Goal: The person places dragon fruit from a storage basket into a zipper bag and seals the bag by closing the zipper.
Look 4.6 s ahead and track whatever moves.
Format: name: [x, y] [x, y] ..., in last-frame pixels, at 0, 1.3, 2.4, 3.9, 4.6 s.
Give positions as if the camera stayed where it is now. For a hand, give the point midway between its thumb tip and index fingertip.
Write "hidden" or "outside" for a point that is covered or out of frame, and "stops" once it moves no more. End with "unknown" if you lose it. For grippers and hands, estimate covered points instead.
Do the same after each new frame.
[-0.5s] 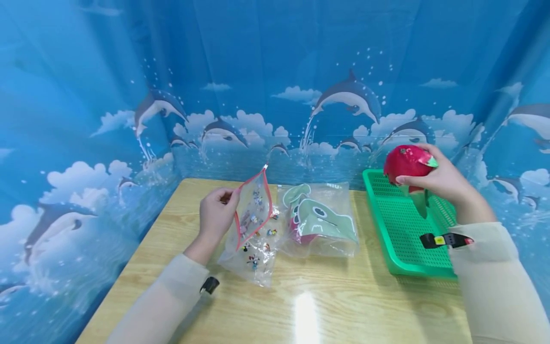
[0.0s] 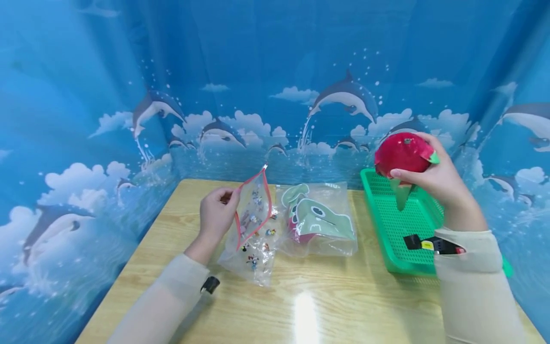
red dragon fruit: [403, 158] [326, 162] [271, 189] [256, 207] [254, 210]
clear Mickey-print bag with red zipper: [253, 230] [254, 232] [253, 245] [258, 246] [259, 244]
right hand: [402, 151] [325, 158] [274, 184] [254, 201] [252, 202]

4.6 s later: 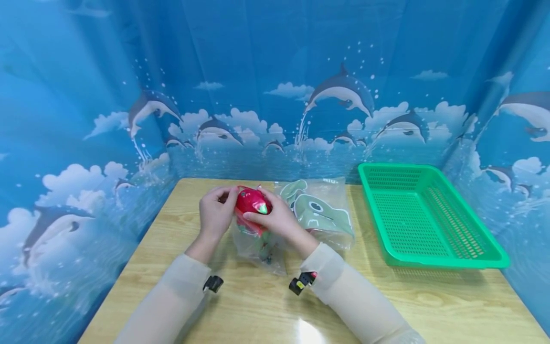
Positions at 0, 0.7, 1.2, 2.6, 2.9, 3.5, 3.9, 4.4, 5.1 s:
red dragon fruit: [252, 206] [252, 213] [250, 215] [243, 200] [244, 199] [245, 193] stops
clear Mickey-print bag with red zipper: [257, 240] [255, 237] [252, 238] [253, 217] [254, 215] stops
left hand: [237, 189] [236, 190] [236, 190] [214, 186] [215, 184] [212, 180] [214, 179] [215, 177] [209, 175]
right hand: [250, 199] [265, 207] [270, 220] [270, 194] [271, 191] [269, 177] stops

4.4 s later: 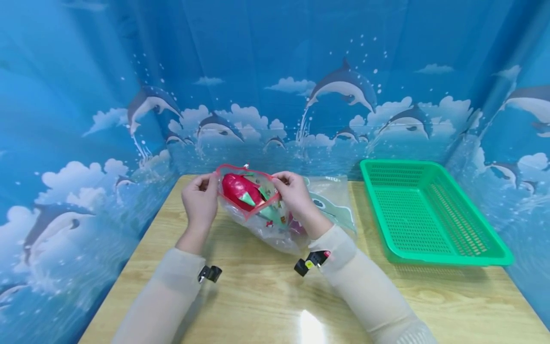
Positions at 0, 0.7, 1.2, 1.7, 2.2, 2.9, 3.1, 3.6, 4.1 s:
red dragon fruit: [244, 192] [243, 191] [246, 196] [249, 199] [248, 193] [245, 196] [245, 200] [260, 205] [260, 206]
clear Mickey-print bag with red zipper: [260, 209] [258, 209] [259, 211] [261, 205] [261, 198] [257, 198] [256, 201] [264, 207] [263, 210]
left hand: [215, 173] [209, 172] [210, 178] [213, 173] [213, 163] [218, 157] [220, 160] [227, 175] [229, 189]
right hand: [269, 178] [269, 174] [265, 173] [268, 163] [267, 151] [270, 165] [271, 170] [270, 171] [273, 177]

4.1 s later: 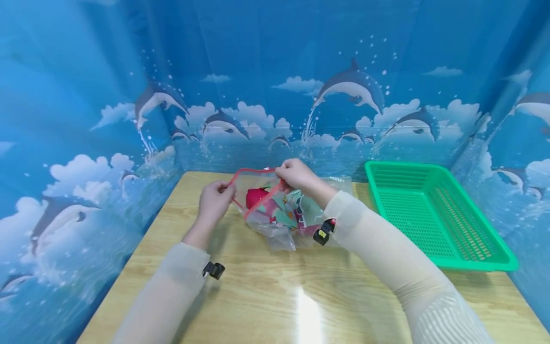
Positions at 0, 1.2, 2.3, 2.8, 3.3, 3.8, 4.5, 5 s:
red dragon fruit: [264, 204] [263, 202] [259, 189] [258, 200] stops
clear Mickey-print bag with red zipper: [267, 208] [266, 207] [259, 183] [257, 193] [257, 195] stops
right hand: [278, 176] [279, 170] [277, 140] [273, 148] [275, 158] [274, 160] [273, 159] [273, 156]

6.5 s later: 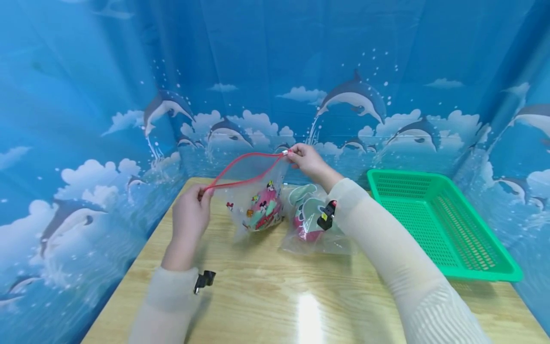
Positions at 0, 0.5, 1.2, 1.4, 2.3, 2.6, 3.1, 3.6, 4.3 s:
clear Mickey-print bag with red zipper: [252, 194] [250, 191] [247, 188] [246, 189] [244, 191] [248, 193] [246, 194] [255, 195] [234, 199]
left hand: [210, 189] [199, 180] [189, 170] [187, 165] [190, 170] [192, 174] [192, 172] [247, 165] [277, 159]

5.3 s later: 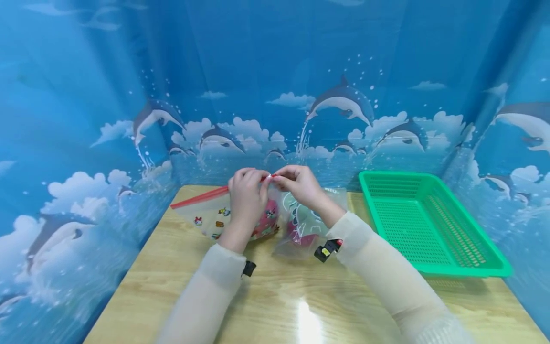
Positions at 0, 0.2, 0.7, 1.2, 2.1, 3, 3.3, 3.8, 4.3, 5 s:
clear Mickey-print bag with red zipper: [223, 212] [223, 212] [220, 217] [247, 217] [243, 214] stops
left hand: [270, 176] [269, 178] [262, 183] [251, 186] [238, 189] [223, 191] [218, 192] [207, 193] [198, 195] [186, 196]
right hand: [272, 178] [272, 179] [274, 182] [278, 181] [285, 180] [287, 180] [287, 180] [289, 179] stops

